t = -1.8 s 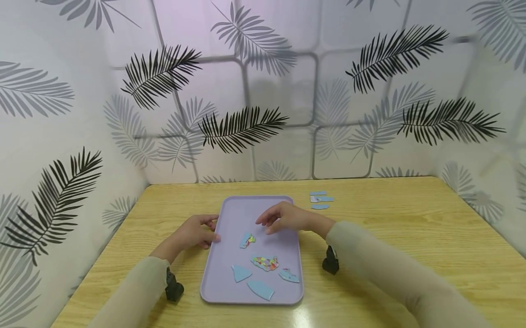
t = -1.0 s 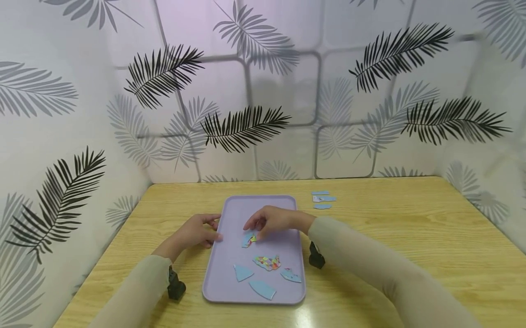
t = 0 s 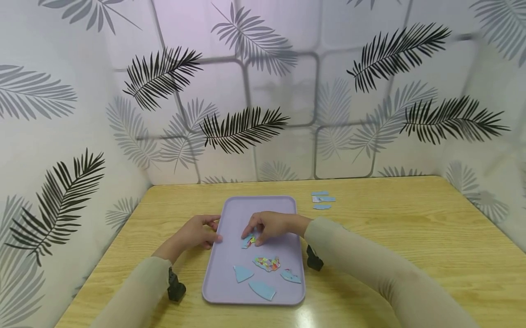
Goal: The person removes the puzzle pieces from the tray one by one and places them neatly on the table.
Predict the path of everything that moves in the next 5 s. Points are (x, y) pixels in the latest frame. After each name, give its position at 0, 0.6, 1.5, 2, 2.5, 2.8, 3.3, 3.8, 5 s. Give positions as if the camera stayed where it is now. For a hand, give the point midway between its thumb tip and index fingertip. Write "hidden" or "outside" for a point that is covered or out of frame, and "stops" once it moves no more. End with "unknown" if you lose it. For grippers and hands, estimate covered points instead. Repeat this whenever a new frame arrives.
small blue puzzle piece with yellow and red print: (249, 241) (249, 240) (256, 235) (265, 227) (283, 222) (297, 220) (314, 218) (323, 216) (324, 215)
right hand: (252, 235) (253, 235) (259, 230) (268, 224) (283, 220) (295, 217) (310, 216) (320, 213) (320, 213)

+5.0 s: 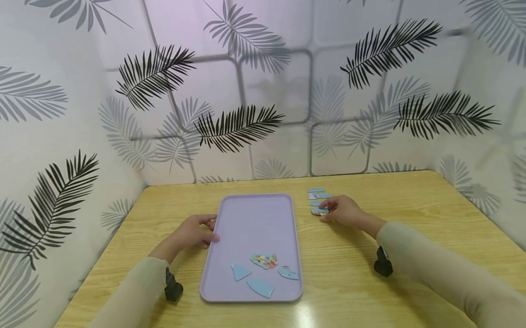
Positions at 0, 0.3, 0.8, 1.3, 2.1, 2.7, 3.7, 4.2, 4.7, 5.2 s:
right hand: (317, 210) (317, 210) (317, 210) (317, 210) (318, 208) (313, 204) (293, 229) (288, 252) (287, 262) (285, 266)

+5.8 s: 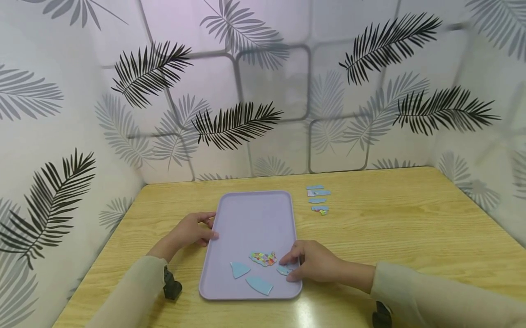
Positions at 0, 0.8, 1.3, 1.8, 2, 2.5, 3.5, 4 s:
small light blue curved puzzle piece: (286, 271) (286, 270) (285, 268) (286, 271) (286, 271) (285, 272) (291, 254) (301, 244)
right hand: (284, 263) (283, 263) (284, 261) (284, 264) (284, 264) (285, 266) (290, 249) (299, 239)

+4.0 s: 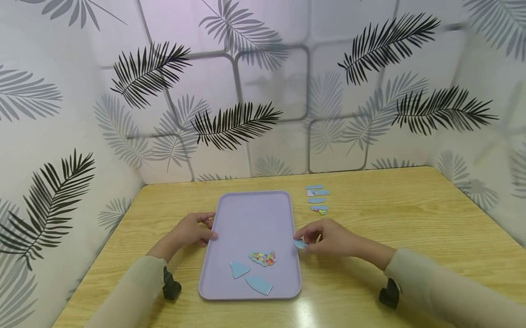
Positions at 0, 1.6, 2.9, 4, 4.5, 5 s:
small light blue curved puzzle piece: (300, 244) (320, 221) stops
right hand: (298, 239) (316, 216) (315, 216) (310, 216) (297, 225) (281, 237)

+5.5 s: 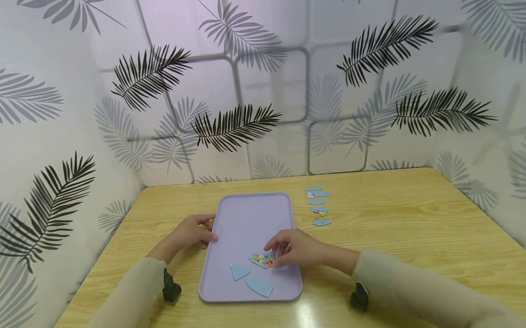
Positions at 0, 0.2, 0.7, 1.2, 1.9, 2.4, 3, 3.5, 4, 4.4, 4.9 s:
large multicolored puzzle piece: (263, 261) (263, 261) (263, 260) (263, 259) (264, 260) (264, 260) (266, 259) (272, 256) (288, 245) (304, 237) (319, 236)
right hand: (271, 251) (268, 253) (265, 253) (263, 254) (263, 254) (265, 254) (266, 253) (273, 249) (287, 239) (301, 232) (316, 230)

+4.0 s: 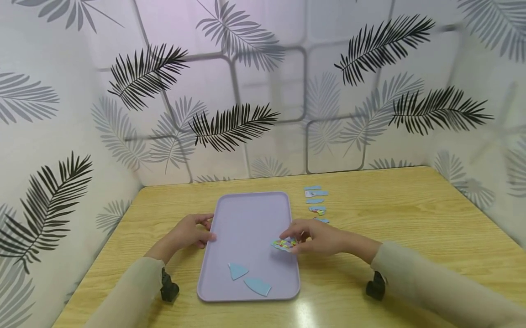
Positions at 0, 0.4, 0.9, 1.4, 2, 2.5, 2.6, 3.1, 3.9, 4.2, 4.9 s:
large multicolored puzzle piece: (286, 244) (302, 236) (317, 235) (326, 233) stops
right hand: (285, 238) (299, 231) (314, 229) (323, 227) (323, 227) (323, 227) (323, 227) (323, 227) (323, 227) (322, 225) (295, 227)

